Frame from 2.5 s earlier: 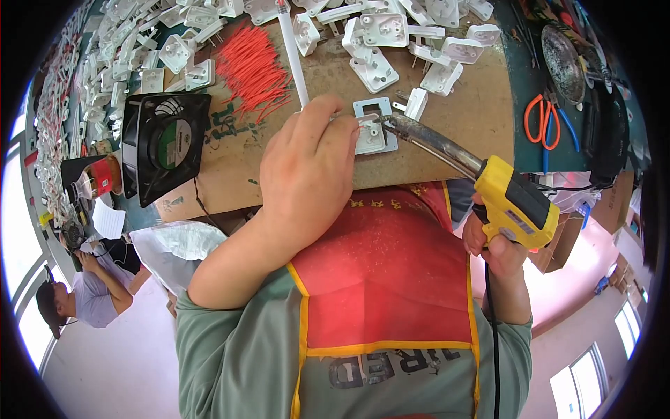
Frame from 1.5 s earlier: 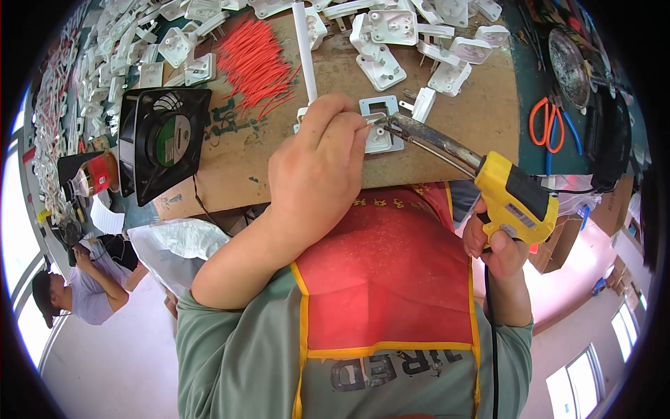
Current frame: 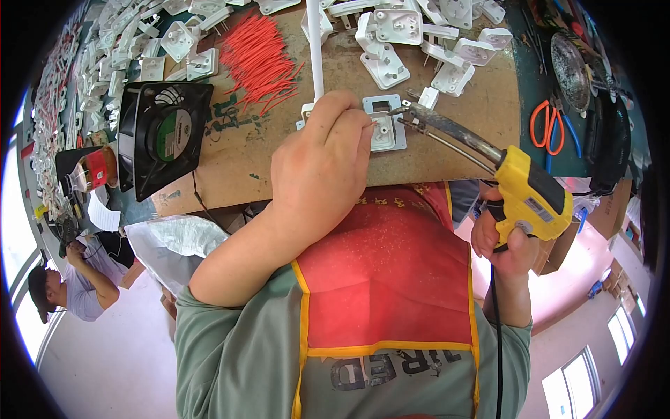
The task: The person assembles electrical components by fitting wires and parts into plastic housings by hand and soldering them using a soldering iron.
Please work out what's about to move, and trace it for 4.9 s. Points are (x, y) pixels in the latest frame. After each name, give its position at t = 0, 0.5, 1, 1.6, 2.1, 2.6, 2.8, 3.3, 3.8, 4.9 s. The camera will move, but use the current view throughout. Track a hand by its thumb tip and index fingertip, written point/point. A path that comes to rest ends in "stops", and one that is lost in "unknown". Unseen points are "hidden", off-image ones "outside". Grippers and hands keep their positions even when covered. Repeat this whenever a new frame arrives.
yellow soldering gun: (520, 183) (529, 182) (532, 181) (522, 181) (503, 187) (513, 189) (515, 190) (516, 195) (496, 198) (479, 194)
white housing with tube stem: (316, 108) (316, 108) (318, 110) (320, 112) (320, 110) (324, 126) (326, 126) (325, 126) (324, 121) (323, 119)
right hand: (519, 237)/(485, 188) (528, 239)/(492, 185) (530, 240)/(495, 183) (520, 241)/(482, 185) (504, 250)/(469, 187) (509, 250)/(477, 187) (511, 251)/(478, 187) (510, 256)/(479, 189) (495, 258)/(465, 196) (463, 248)/(452, 199)

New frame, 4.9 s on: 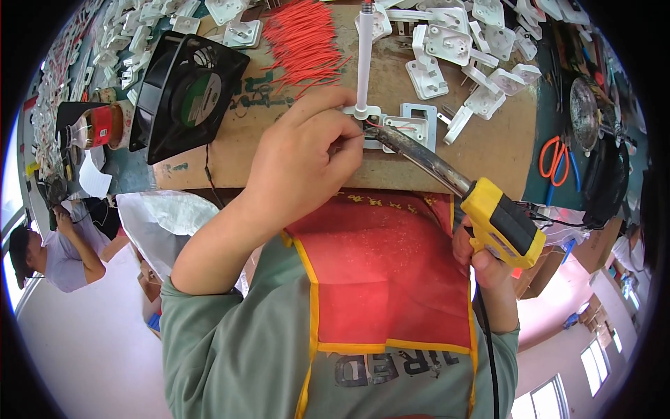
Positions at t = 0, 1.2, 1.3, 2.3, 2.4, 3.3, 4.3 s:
yellow soldering gun: (490, 212) (496, 213) (494, 210) (493, 212) (499, 214) (598, 207) (574, 183)
right hand: (470, 260)/(464, 213) (481, 266)/(470, 207) (476, 261)/(471, 207) (475, 262)/(469, 208) (480, 267)/(472, 209) (580, 209)/(581, 191) (564, 208)/(550, 165)

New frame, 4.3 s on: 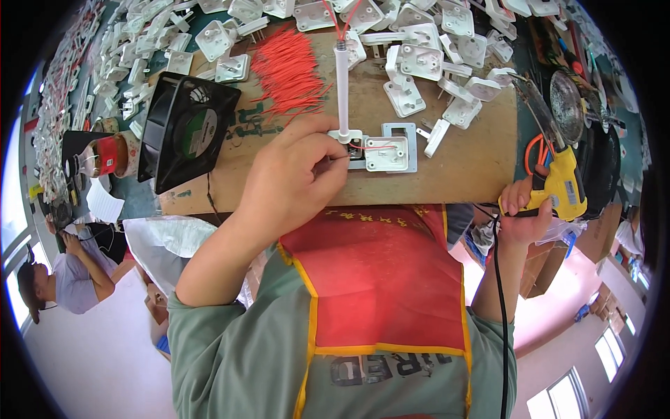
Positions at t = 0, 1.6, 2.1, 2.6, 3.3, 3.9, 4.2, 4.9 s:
yellow soldering gun: (561, 178) (610, 266) (628, 311) hidden (517, 221) (569, 223) (587, 215) (478, 246)
short red wire: hidden hidden hidden hidden hidden hidden (305, 118) (333, 176)
left hand: (340, 162)/(337, 156) (302, 105)/(301, 97) (302, 95)/(300, 90) (305, 91)/(300, 86) (295, 93)/(293, 87) (295, 108)/(291, 102) (306, 159)/(300, 155) (341, 173)/(334, 170)
right hand: (553, 204)/(537, 164) (592, 290)/(595, 236) unknown

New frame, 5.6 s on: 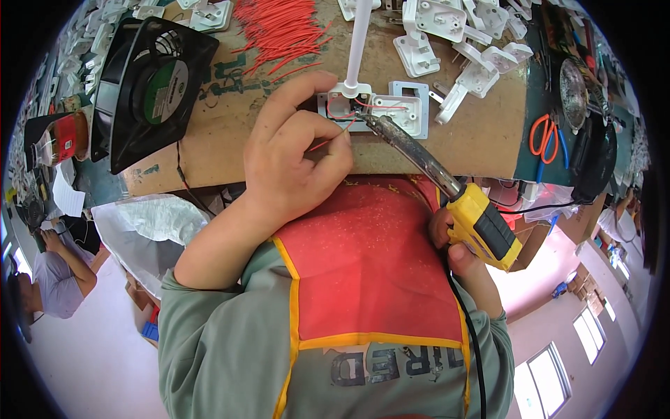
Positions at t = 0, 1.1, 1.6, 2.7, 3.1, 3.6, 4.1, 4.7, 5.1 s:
yellow soldering gun: (476, 216) (482, 221) (499, 225) (507, 224) (499, 239) (497, 238) (491, 237) stops
short red wire: hidden (330, 139) (331, 139) (340, 135) (375, 127) (373, 130) stops
right hand: (446, 248)/(444, 236) (452, 251)/(447, 233) (471, 263)/(464, 204) (481, 260)/(467, 234) (471, 270)/(465, 231) (467, 265)/(465, 240) (465, 258)/(464, 249) stops

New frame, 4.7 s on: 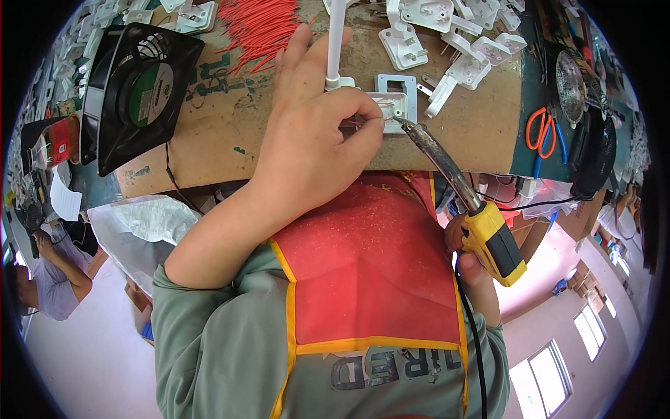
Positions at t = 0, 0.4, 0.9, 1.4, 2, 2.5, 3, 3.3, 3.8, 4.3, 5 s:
yellow soldering gun: (488, 234) (487, 233) (486, 232) (486, 233) (486, 232) (485, 233) (540, 228) (592, 177) (562, 152) (558, 151) (555, 145)
white housing with tube stem: (336, 86) (336, 86) (336, 86) (336, 86) (336, 86) (336, 86) (336, 86) (336, 86) (336, 86) (336, 92) (115, 233)
white plug cover plate: (388, 111) (388, 111) (388, 111) (388, 111) (388, 111) (388, 111) (388, 111) (388, 111) (388, 111) (380, 110) (130, 202)
short red wire: (358, 127) (357, 127) (358, 126) (358, 125) (359, 126) (355, 126) (351, 127) (338, 126) (348, 124) (360, 123) hidden
right hand: (459, 255)/(458, 243) (458, 253)/(457, 243) (459, 255)/(457, 245) (457, 255)/(456, 243) (455, 253)/(454, 243) (454, 256)/(455, 244) (509, 256)/(513, 198) (575, 189)/(578, 172) (550, 175)/(532, 132) (544, 174)/(526, 129) (543, 170)/(527, 127)

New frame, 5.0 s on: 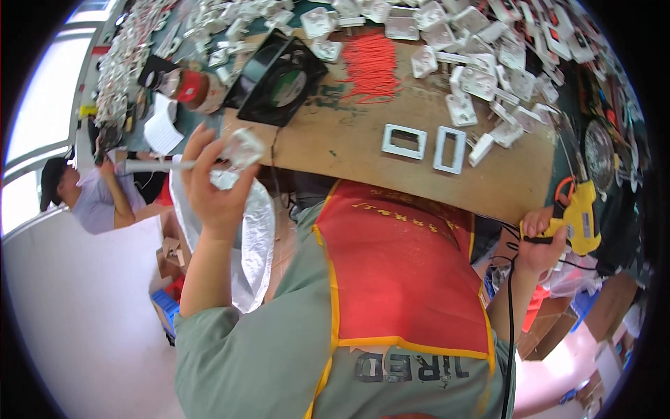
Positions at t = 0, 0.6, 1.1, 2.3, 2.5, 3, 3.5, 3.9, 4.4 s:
white housing with tube stem: (215, 168) (233, 188) hidden hidden hidden hidden hidden hidden hidden
white plug cover plate: (243, 150) (256, 199) hidden hidden hidden hidden hidden hidden hidden
white plug cover plate: (424, 62) (424, 62) (424, 62) (438, 155) (435, 158) (434, 155) (429, 148) (432, 160) (420, 142)
left hand: (250, 168)/(223, 146) (273, 194)/(253, 178) (456, 122)/(476, 115) (434, 148)/(426, 138) (432, 152)/(422, 145) (430, 146)/(420, 138) (428, 139)/(417, 132) (428, 150)/(415, 143) (418, 133)/(405, 130)

